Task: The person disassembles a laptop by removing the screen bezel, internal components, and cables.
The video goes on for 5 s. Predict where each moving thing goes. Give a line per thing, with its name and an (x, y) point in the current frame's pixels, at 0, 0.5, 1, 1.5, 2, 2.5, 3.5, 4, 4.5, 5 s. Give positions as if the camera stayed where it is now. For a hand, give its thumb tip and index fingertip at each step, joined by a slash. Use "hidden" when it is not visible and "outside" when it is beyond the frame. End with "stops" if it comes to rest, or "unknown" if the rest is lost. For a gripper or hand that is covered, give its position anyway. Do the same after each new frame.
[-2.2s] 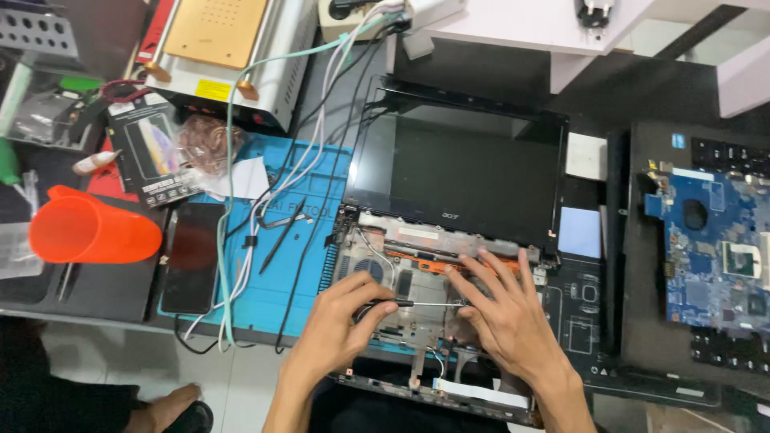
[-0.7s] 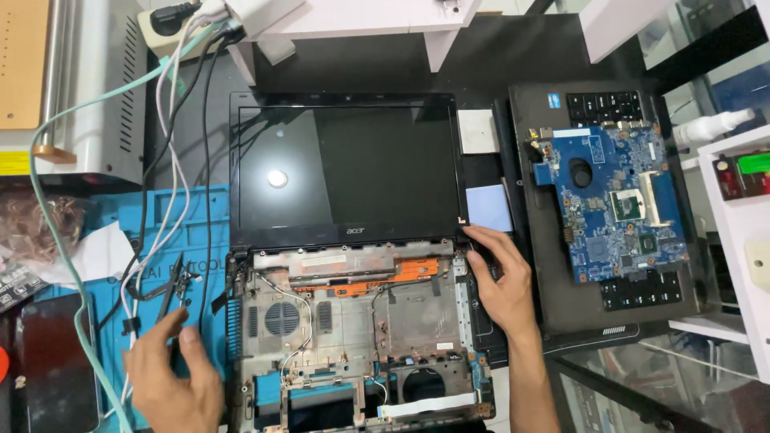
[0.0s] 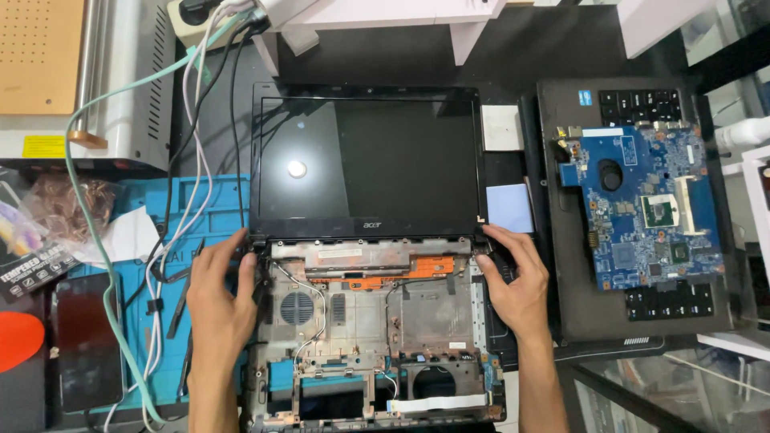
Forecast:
thin white antenna cable: (322, 322) (322, 322) (322, 322) (322, 322) (322, 322) (322, 322) (301, 302) (299, 299) (299, 299) (309, 334)
left hand: (250, 258)/(241, 231) (255, 244)/(252, 230) (252, 239)/(247, 232) (251, 241)/(247, 234) (256, 295)/(252, 271) (287, 363)/(284, 349) (289, 398)/(281, 386) (289, 396)/(282, 392) (291, 394)/(283, 388) (294, 360)/(290, 352)
right hand: (481, 257)/(489, 228) (476, 259)/(483, 230) (477, 256)/(479, 230) (481, 252)/(483, 228) (472, 280)/(498, 237) outside (307, 359)/(292, 352) (308, 354)/(291, 351) (295, 341)/(294, 339) (329, 345)/(324, 337)

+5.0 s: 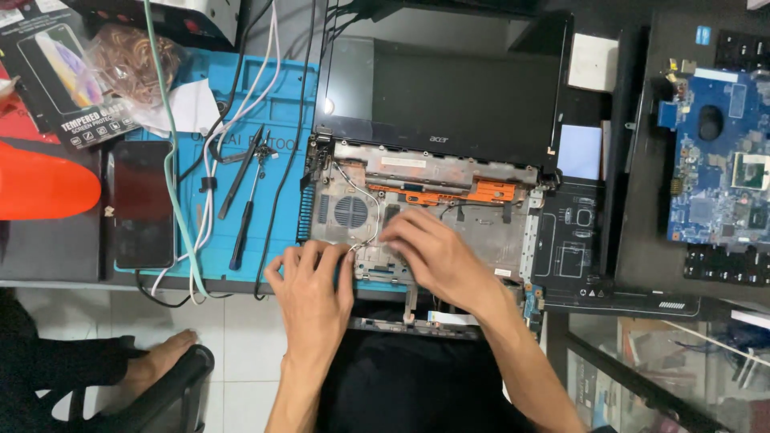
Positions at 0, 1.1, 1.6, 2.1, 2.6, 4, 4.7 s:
left hand: (349, 259)/(345, 251) (342, 251)/(335, 251) (340, 254)/(333, 251) (331, 242)/(329, 247) (331, 261)/(331, 257) (334, 263)/(333, 263) (342, 264)/(338, 261)
right hand: (391, 249)/(387, 240) (435, 311)/(444, 309) (434, 309)/(444, 309) (434, 310)/(443, 308) (431, 312)/(442, 307) (425, 311)/(434, 298) (437, 299)/(440, 286)

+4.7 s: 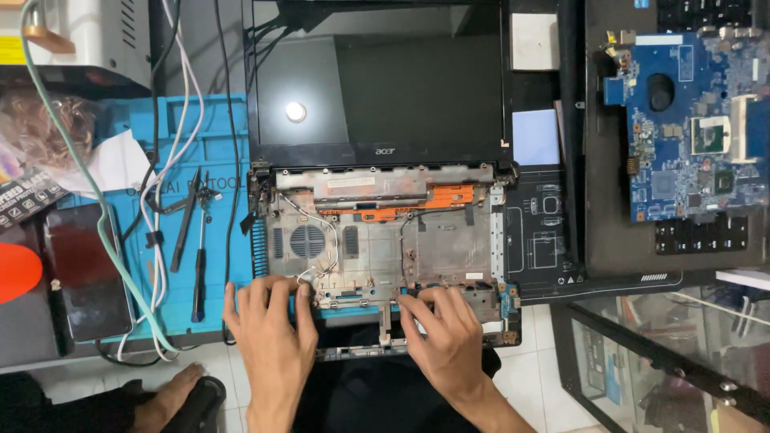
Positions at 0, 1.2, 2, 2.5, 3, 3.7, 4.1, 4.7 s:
Acer laptop with stripped bottom chassis: (387, 259) (382, 262) (391, 254) (390, 264) (390, 275) (432, 210) (424, 129) (393, 101)
thin white antenna cable: (333, 261) (327, 272) (341, 263) (326, 281) stops
left hand: (302, 290)/(297, 287) (303, 295)/(297, 294) (310, 293)/(293, 279) (341, 375)/(342, 328) (328, 387)/(322, 340) (284, 200)/(264, 179) (291, 56)/(274, 32) (228, 105)/(177, 57)
right hand: (406, 309)/(405, 296) (404, 313)/(405, 304) (400, 358)/(397, 326) (415, 375)/(402, 340) (441, 185)/(436, 156) (546, 103)/(459, 130) (638, 154)/(575, 96) (533, 114)/(520, 104)

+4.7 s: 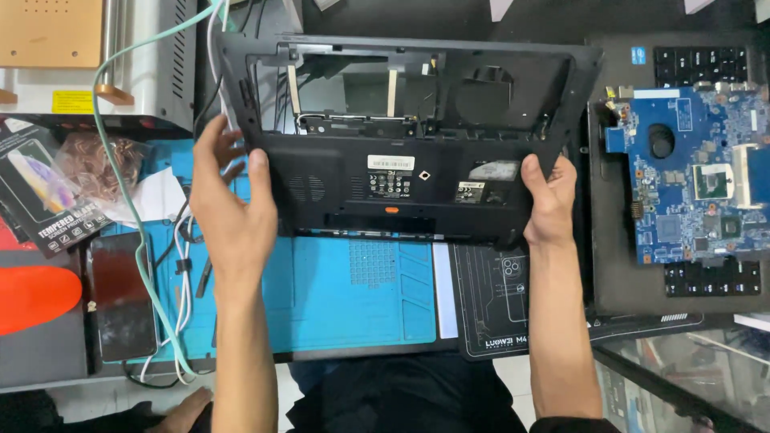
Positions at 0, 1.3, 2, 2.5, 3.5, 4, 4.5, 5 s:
Acer laptop with stripped bottom chassis: (403, 150) (395, 227) (382, 311) (390, 316) (401, 148) (404, 155) (403, 156) (399, 144)
thin white antenna cable: (341, 313) (341, 313) (341, 313) (341, 313) (341, 313) (341, 313) (381, 110) (384, 110)
left hand: (259, 155)/(220, 117) (254, 215)/(218, 195) (244, 316)/(218, 299) (256, 304)/(221, 291) (277, 159)/(259, 129) (361, 137)/(354, 100) (362, 120)/(362, 108) (358, 120)/(359, 113)
right hand: (530, 160)/(518, 151) (539, 252)/(556, 228) (494, 320)/(485, 320) (513, 337)/(493, 324) (517, 162)/(512, 152) (518, 167)/(520, 147) (515, 166)/(516, 152) (416, 124)/(418, 102)

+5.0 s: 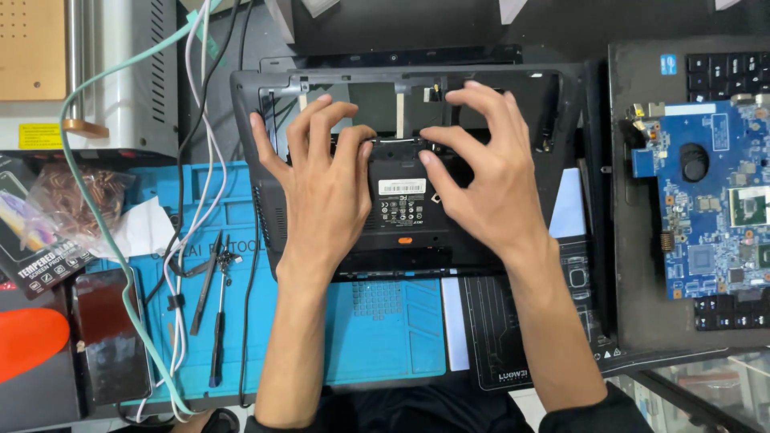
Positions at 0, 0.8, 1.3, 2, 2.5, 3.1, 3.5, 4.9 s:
Acer laptop with stripped bottom chassis: (411, 174) (400, 172) stops
right hand: (431, 152)/(433, 129) (421, 139)/(427, 134) (419, 140)/(424, 138) (415, 135)/(421, 129) (416, 140)/(420, 134) (416, 143)/(421, 137) (417, 145)/(421, 136) (410, 133)/(414, 126)

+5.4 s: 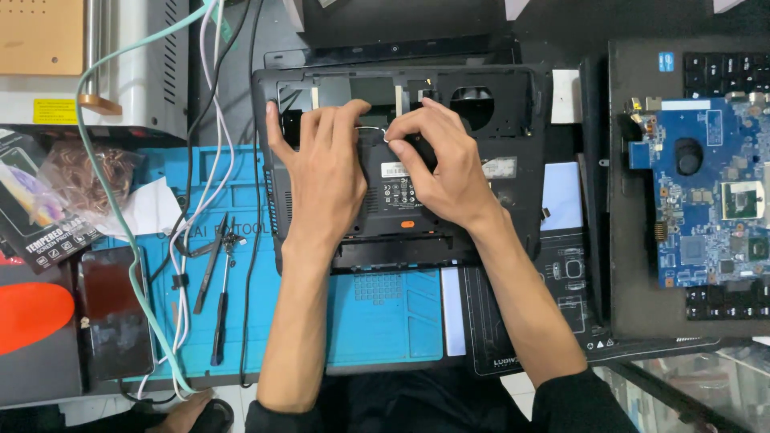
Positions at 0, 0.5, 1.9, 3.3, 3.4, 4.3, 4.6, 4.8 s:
Acer laptop with stripped bottom chassis: (403, 167) (400, 167) (399, 174) (399, 166) (399, 166) (423, 180) (446, 197) (459, 232)
thin white antenna cable: (374, 127) (367, 128) (354, 119) (295, 169) (383, 150) stops
left hand: (350, 141)/(363, 107) (350, 136)/(360, 102) (295, 139)/(271, 98) (314, 167)/(314, 136) (286, 165)/(297, 137) (277, 154)/(256, 124) (253, 173)/(204, 140) (250, 219)/(201, 183)
right hand: (397, 143)/(399, 137) (386, 114)/(387, 113) (362, 117)/(361, 114) (430, 90)/(447, 51) (488, 82)/(518, 42) (540, 144)/(593, 77) (575, 167)/(691, 67) (597, 209)/(721, 134)

